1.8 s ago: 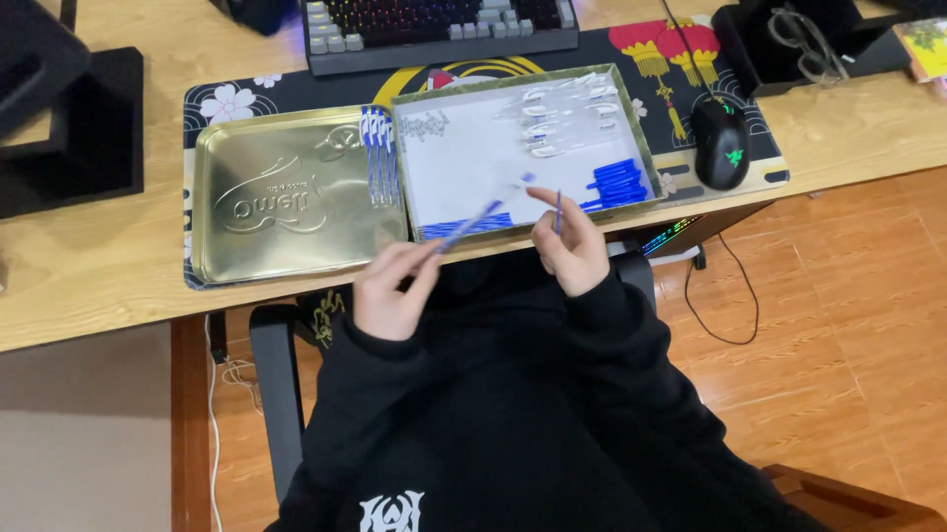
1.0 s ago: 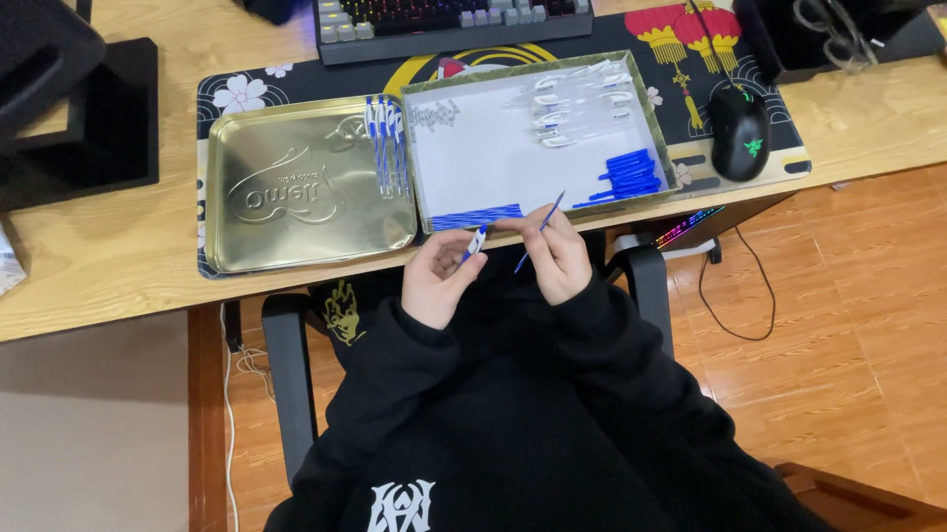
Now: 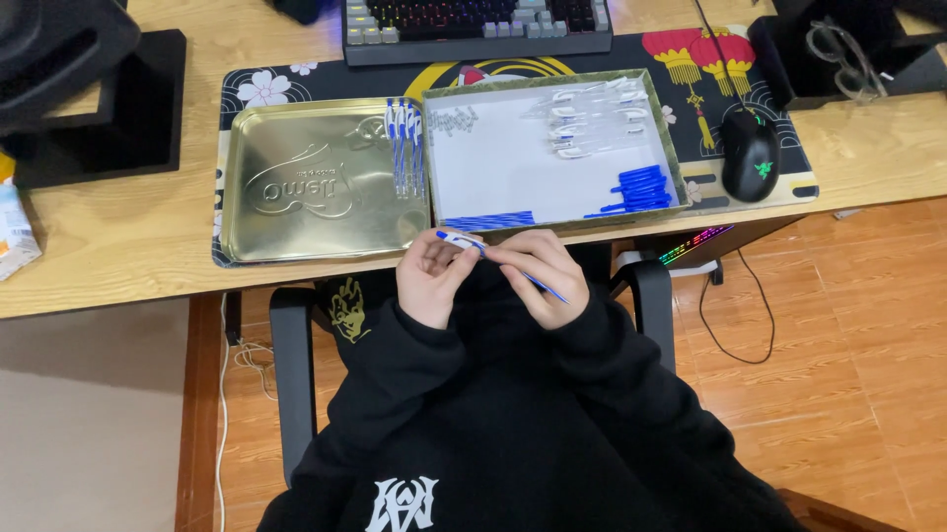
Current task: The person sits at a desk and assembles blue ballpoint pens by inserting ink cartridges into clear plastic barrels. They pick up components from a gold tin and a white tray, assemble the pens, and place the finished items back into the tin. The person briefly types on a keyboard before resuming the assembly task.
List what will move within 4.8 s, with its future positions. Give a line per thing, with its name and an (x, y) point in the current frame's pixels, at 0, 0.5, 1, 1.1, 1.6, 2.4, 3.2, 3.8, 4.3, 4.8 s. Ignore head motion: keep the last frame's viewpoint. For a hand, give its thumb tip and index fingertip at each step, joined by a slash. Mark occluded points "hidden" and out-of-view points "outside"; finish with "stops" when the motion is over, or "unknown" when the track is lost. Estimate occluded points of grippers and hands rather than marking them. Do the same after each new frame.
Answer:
clear ballpoint pen barrel: (476, 247) (496, 268) (503, 275) (512, 275) (520, 281) (514, 275) (547, 249) (582, 169) (663, 121) (617, 66)
blue ink cartridge: (539, 284) (582, 257) (568, 275) (574, 267) (697, 199) (678, 210) (625, 248) (623, 190) (729, 132) (663, 66)
blue pen push button: hidden hidden (524, 267) (531, 262) (679, 179) (636, 172) (636, 172) hidden hidden hidden
left hand: (477, 252)/(457, 232) (506, 268)/(495, 257) (514, 280)/(512, 268) (517, 282)/(520, 272) (519, 288)/(523, 281) (514, 282)/(518, 272) (500, 268)/(507, 257) (510, 273)/(516, 265) stops
right hand: (506, 264)/(489, 252) (549, 248)/(524, 236) (517, 268)/(514, 258) (526, 261)/(523, 254) (676, 181)/(684, 166) (660, 206)/(654, 197) (566, 252)/(563, 230) (568, 186)/(563, 171) (675, 124)/(665, 113) (629, 76)/(632, 73)

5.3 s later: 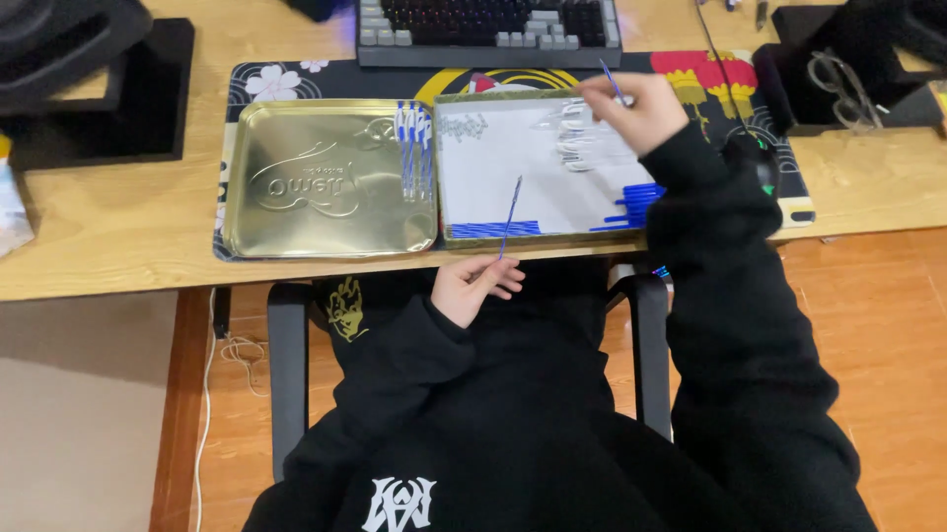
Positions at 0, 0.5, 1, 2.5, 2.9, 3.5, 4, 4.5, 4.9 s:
clear ballpoint pen barrel: (402, 151) (402, 151) (402, 151) (402, 151) (395, 141) (540, 266) (531, 248) (525, 276) (489, 254)
blue ink cartridge: (613, 83) (519, 99) (488, 71) (528, 180) (614, 221) (593, 263) (552, 260) (552, 268) (566, 268)
blue ink cartridge: (511, 217) (517, 222) (499, 215) (490, 225) hidden hidden hidden hidden hidden
left hand: (508, 265)/(519, 264) (512, 269)/(525, 269) (493, 257)/(512, 258) (391, 164)/(375, 157) (395, 175)/(387, 172) (517, 301)/(528, 281) (505, 275)/(524, 264) (514, 286)/(524, 280) (492, 261)/(490, 241)
right hand: (590, 99)/(579, 99) (499, 118)/(506, 137) (473, 82)/(493, 113) (506, 186)/(505, 187) (578, 214)/(568, 218) (546, 261)/(542, 254) (523, 269)/(527, 259) (521, 272)/(510, 249) (548, 259)/(527, 246)

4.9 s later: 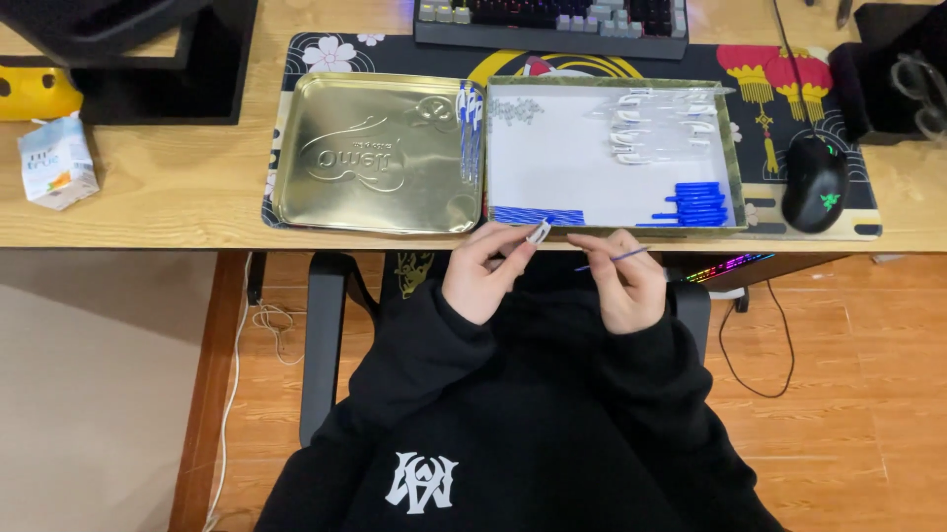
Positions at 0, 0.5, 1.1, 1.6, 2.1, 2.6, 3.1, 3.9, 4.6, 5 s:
clear ballpoint pen barrel: (533, 239) (533, 240) (527, 236) (529, 242) (550, 269) (547, 273) (564, 279) (563, 279) (553, 262) (605, 259)
blue ink cartridge: (614, 259) (606, 295) (601, 302) (606, 299) (679, 267) (610, 294) (696, 258) (721, 238) (620, 294) (690, 271)
blue pen push button: hidden hidden hidden hidden hidden (559, 271) (663, 219) (693, 222) hidden hidden
left hand: (536, 247)/(535, 226) (534, 244)/(525, 230) (524, 240)/(515, 231) (538, 249)/(526, 239) (560, 272)/(552, 260) (557, 276)/(550, 263) (570, 290)/(575, 274) (569, 289)/(573, 272) (540, 252)/(541, 233) (550, 264)/(549, 251)
right hand: (597, 249)/(575, 234) (560, 274)/(550, 257) (554, 266)/(549, 254) (558, 263)/(548, 259) (649, 256)/(612, 231) (558, 272)/(558, 260) (659, 227)/(659, 224) (697, 224)/(700, 218) (586, 280)/(580, 262) (621, 257)/(624, 251)

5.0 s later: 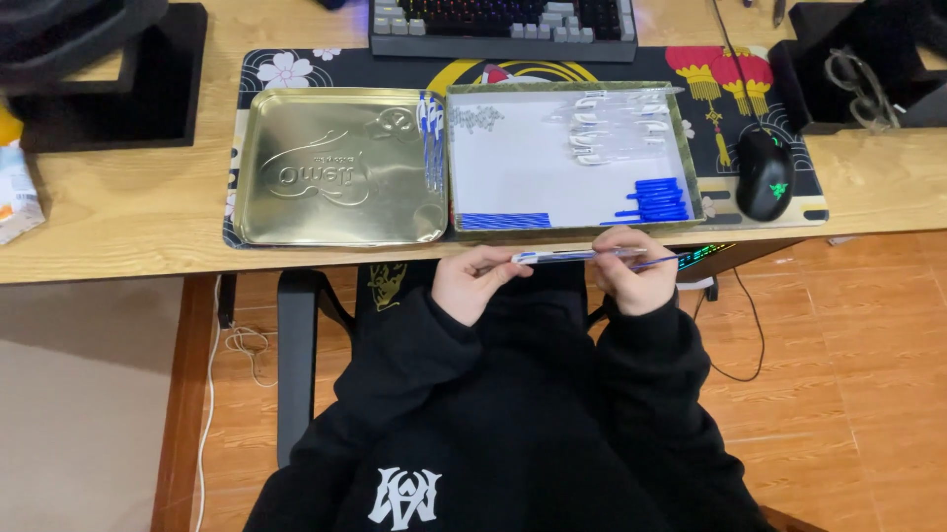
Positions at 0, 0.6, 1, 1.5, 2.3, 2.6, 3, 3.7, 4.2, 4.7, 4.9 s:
clear ballpoint pen barrel: (574, 256) (627, 167) (662, 86) (647, 108) hidden hidden hidden hidden hidden hidden hidden
blue ink cartridge: (656, 262) (662, 209) (691, 105) (644, 110) (533, 86) (516, 81) (509, 109) (508, 170) (496, 190) (501, 193) (514, 196)
blue ink cartridge: hidden (539, 242) (538, 227) (535, 221) (538, 215) (534, 211) (475, 179) (504, 183) (494, 211) (498, 213) hidden
left hand: (521, 264)/(519, 251) (526, 269)/(524, 263) (521, 263)/(524, 258) (519, 257)/(523, 257) (519, 258)/(523, 261) (516, 256)/(518, 260) (485, 234)/(504, 235) (483, 235)/(513, 237) (485, 236)/(513, 241) (425, 188)/(442, 185) (421, 159)/(406, 160)
right hand: (589, 252)/(592, 247) (592, 187)/(596, 170) (656, 106)/(664, 91) (631, 122)/(629, 111) (522, 106)/(533, 113) (514, 108)/(531, 113) (487, 116)/(470, 129) (509, 186)/(509, 181) (494, 204)/(495, 202) (491, 203)/(490, 198) (497, 198)/(496, 198)

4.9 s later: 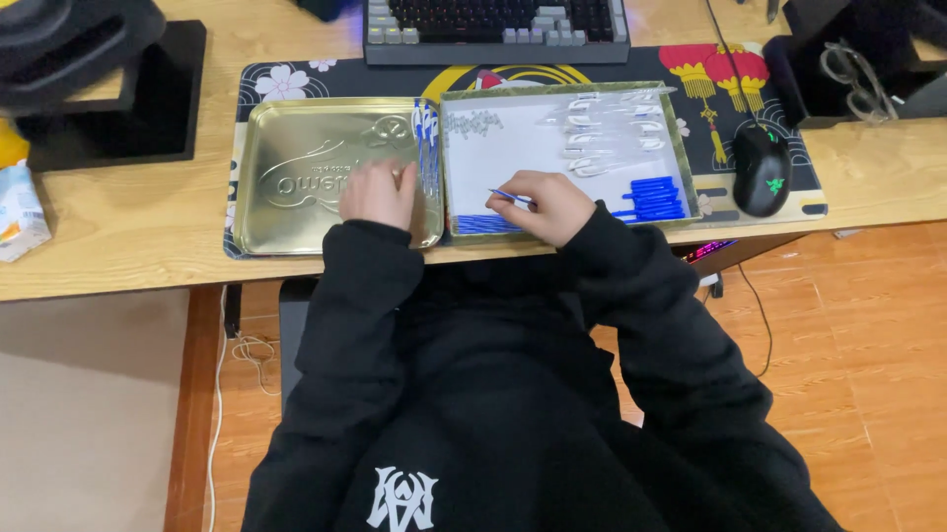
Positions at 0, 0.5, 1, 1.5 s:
blue and clear ballpoint pen: (422, 145) (423, 140) (504, 195) (571, 211)
blue ink cartridge: (511, 198) (520, 201) (539, 210) (595, 220)
left hand: (418, 164)/(403, 165) (424, 186)/(417, 184) (474, 240)/(480, 222) (397, 245)/(391, 231)
right hand: (494, 201)/(492, 200) (503, 204)/(500, 205) (505, 207)/(494, 201) (567, 207)/(562, 207)

